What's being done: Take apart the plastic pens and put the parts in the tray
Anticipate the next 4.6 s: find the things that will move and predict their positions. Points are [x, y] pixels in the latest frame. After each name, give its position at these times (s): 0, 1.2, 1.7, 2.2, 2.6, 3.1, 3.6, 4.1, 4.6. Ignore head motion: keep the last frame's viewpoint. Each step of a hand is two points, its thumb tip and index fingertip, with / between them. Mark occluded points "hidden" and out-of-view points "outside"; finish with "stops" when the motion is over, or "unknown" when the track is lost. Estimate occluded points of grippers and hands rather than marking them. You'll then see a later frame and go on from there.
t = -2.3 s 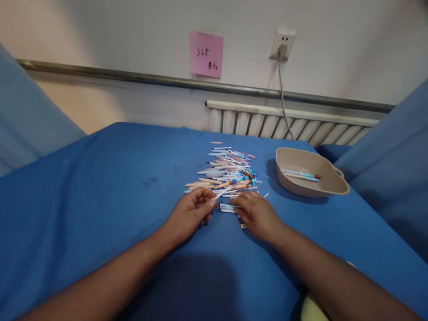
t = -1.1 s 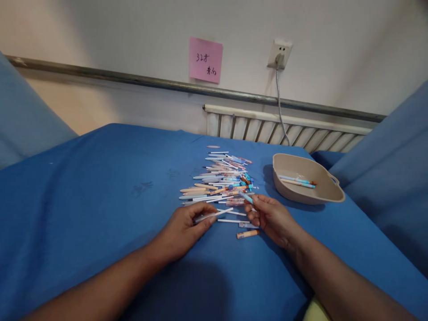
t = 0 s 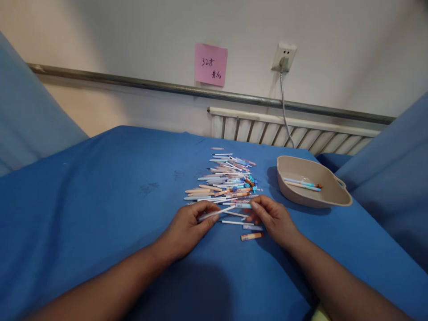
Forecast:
translucent pale pink pen barrel: [207, 216] [215, 228] [216, 227] [206, 214] [211, 218] [212, 222] [216, 233] stops
turquoise pen cap: [243, 206] [243, 223] [243, 220] [259, 205] [246, 216] [246, 218] [237, 232] [242, 232] [245, 232]
thin white ink refill: [225, 210] [227, 226] [225, 217] [223, 208] [230, 214] [230, 219] [228, 232] hidden hidden
left hand: [219, 215]/[222, 216] [223, 233]/[230, 230] [226, 230]/[232, 229] [220, 216]/[221, 215] [219, 221]/[225, 218] [220, 226]/[226, 224] [227, 236]/[231, 237] [227, 239]/[228, 236] [226, 239]/[230, 238]
right hand: [250, 204]/[249, 210] [242, 226]/[238, 226] [241, 224]/[241, 220] [253, 203]/[259, 207] [247, 221]/[243, 219] [246, 222]/[240, 221] [240, 234]/[233, 232] [242, 236]/[240, 236] [241, 240]/[241, 235]

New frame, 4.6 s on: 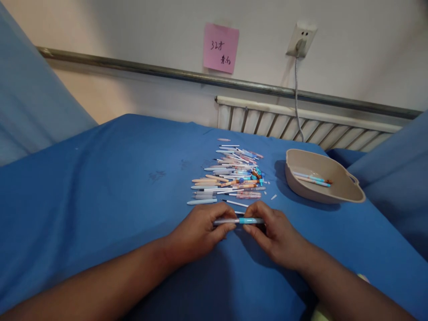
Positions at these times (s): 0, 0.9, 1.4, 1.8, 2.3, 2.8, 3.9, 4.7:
translucent pale pink pen barrel: [224, 221] [223, 205] [228, 216] [225, 210] [223, 207] [225, 208] [223, 211] [223, 221]
turquoise pen cap: [251, 221] [264, 201] [255, 211] [265, 200] [260, 205] stops
peach and orange pen cap: [257, 226] [257, 226] [257, 226] [257, 226] [253, 228] [268, 191] [258, 201] [252, 218]
thin white ink refill: hidden [242, 202] [239, 213] [241, 206] [237, 199] [242, 202] [237, 206] [236, 220]
left hand: [232, 227]/[236, 226] [229, 209]/[230, 207] [235, 221]/[242, 217] [231, 211]/[233, 211] [230, 207]/[231, 206] [230, 211]/[233, 207] [232, 212]/[236, 211] [237, 223]/[239, 221]
right hand: [246, 228]/[246, 224] [261, 202]/[261, 205] [252, 213]/[251, 215] [261, 202]/[259, 203] [253, 231]/[252, 235] [274, 185]/[272, 185] [261, 198]/[259, 197] [248, 216]/[249, 225]

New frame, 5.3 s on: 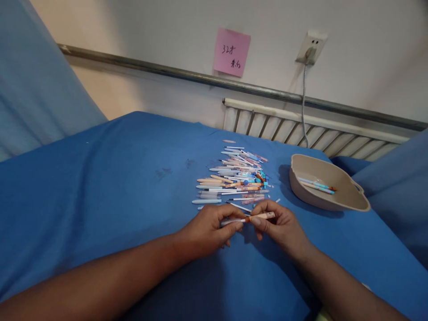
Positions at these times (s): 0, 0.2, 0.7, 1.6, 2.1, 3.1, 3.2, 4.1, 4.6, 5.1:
translucent pale pink pen barrel: [229, 222] [232, 218] [226, 206] [239, 220] [229, 206] [230, 223] [230, 222] [231, 224] [232, 227] [232, 218]
peach and orange pen cap: [261, 217] [260, 210] [280, 192] [269, 203] [256, 203] [253, 222] [254, 223] [251, 224] [247, 227] [257, 220]
thin white ink refill: [241, 220] [240, 215] [249, 200] [249, 215] [239, 202] hidden hidden hidden hidden hidden
left hand: [243, 226]/[249, 224] [243, 219]/[244, 219] [235, 208]/[235, 206] [245, 222]/[248, 223] [236, 209]/[239, 207] [239, 230]/[244, 224] [239, 230]/[243, 224] [240, 231]/[243, 225] [241, 234]/[243, 227] [241, 223]/[239, 224]
right hand: [253, 218]/[254, 220] [255, 216]/[253, 212] [277, 194]/[272, 195] [267, 203]/[263, 207] [263, 207]/[251, 207] [250, 227]/[249, 224] [251, 227]/[250, 227] [248, 228]/[249, 228] [248, 226]/[254, 238] [252, 223]/[251, 223]

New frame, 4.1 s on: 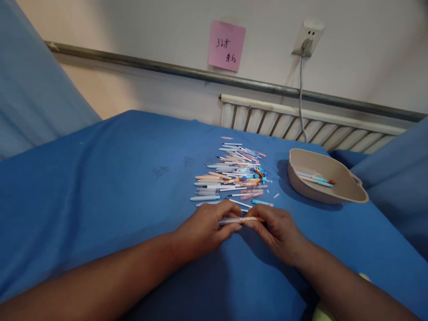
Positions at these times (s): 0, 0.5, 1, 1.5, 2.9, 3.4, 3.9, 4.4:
translucent pale pink pen barrel: [229, 220] [231, 223] [231, 214] [233, 217] [224, 202] [230, 201] stops
peach and orange pen cap: [249, 219] [246, 223] [255, 215] [255, 216] [240, 217] stops
left hand: [239, 227]/[241, 221] [240, 230]/[241, 223] [239, 219]/[237, 220] [242, 221]/[241, 219] [239, 207]/[228, 185] [239, 200]/[233, 190] [239, 197]/[235, 190] [242, 210]/[238, 188]
right hand: [247, 224]/[247, 224] [246, 222]/[253, 233] [251, 219]/[250, 219] [250, 221]/[249, 221] [242, 222]/[246, 231] [241, 222]/[241, 232] [240, 223]/[243, 230] [242, 219]/[240, 222]

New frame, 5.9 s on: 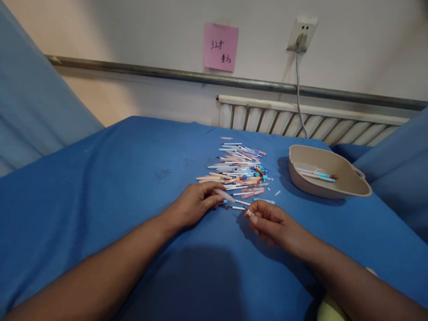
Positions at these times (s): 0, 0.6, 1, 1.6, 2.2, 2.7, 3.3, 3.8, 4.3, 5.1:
translucent pale pink pen barrel: [225, 195] [246, 208] [247, 204] [248, 205] [252, 214] [253, 215] [252, 214] [250, 212] [248, 208] [251, 208]
peach and orange pen cap: [249, 214] [271, 203] [272, 205] [264, 203] [267, 213] [267, 216] [259, 219] [276, 192] [271, 197] [274, 197]
thin white ink refill: hidden [267, 191] [268, 194] [259, 194] [260, 210] [262, 215] [252, 219] [272, 184] [266, 190] [269, 191]
left hand: [224, 199]/[229, 195] [248, 208]/[250, 227] [252, 211]/[254, 222] [253, 217]/[252, 228] [259, 237]/[261, 226] [259, 236]/[260, 231] [258, 229]/[254, 231] [252, 229]/[250, 225] [249, 220]/[247, 220] [248, 222]/[242, 222]
right hand: [247, 215]/[249, 220] [252, 207]/[253, 206] [254, 207]/[254, 206] [260, 207]/[255, 205] [263, 212]/[257, 205] [264, 212]/[260, 211] [262, 214]/[256, 213] [272, 195]/[271, 195] [264, 200]/[264, 202] [269, 198]/[266, 195]

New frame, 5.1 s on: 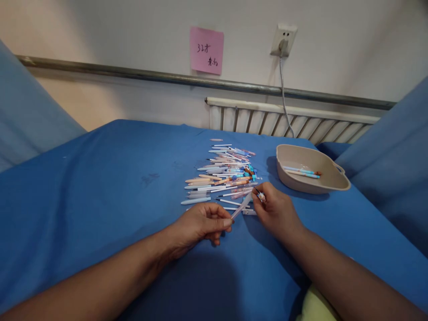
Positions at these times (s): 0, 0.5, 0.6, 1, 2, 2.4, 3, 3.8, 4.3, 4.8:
translucent pale pink pen barrel: [239, 209] [241, 207] [240, 206] [237, 212] [236, 225] [235, 217] [233, 217] [230, 215] [228, 224] [229, 220]
peach and orange pen cap: [261, 197] [265, 199] [263, 202] [264, 200] [259, 211] [260, 207] [255, 212] [252, 211] [248, 220] [248, 218]
thin white ink refill: [257, 192] [261, 194] [259, 198] [261, 190] [255, 201] [257, 198] [251, 203] [248, 201] [240, 213] [241, 211]
left hand: [235, 224]/[230, 224] [237, 221]/[232, 221] [236, 221]/[231, 220] [236, 224]/[232, 219] [241, 240]/[235, 228] [240, 222]/[230, 227] [239, 216]/[231, 230] [234, 216]/[228, 222] [235, 226]/[228, 228] [237, 224]/[226, 224]
right hand: [256, 198]/[254, 196] [261, 200]/[254, 196] [260, 202]/[253, 198] [246, 202]/[245, 201] [237, 216]/[241, 217] [240, 209]/[240, 216] [238, 211]/[240, 222] [233, 216]/[238, 221] [231, 225]/[233, 232] [233, 222]/[236, 229]

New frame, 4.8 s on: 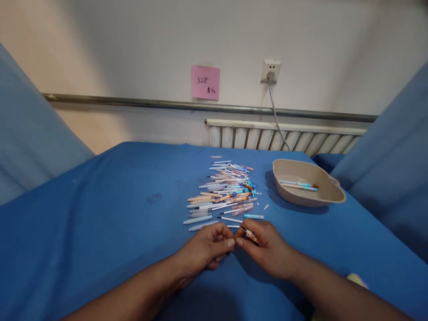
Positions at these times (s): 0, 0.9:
translucent pale pink pen barrel: [233, 238] [227, 223]
left hand: [240, 242]/[230, 243] [230, 222]/[226, 228]
right hand: [237, 240]/[240, 247] [248, 220]/[249, 222]

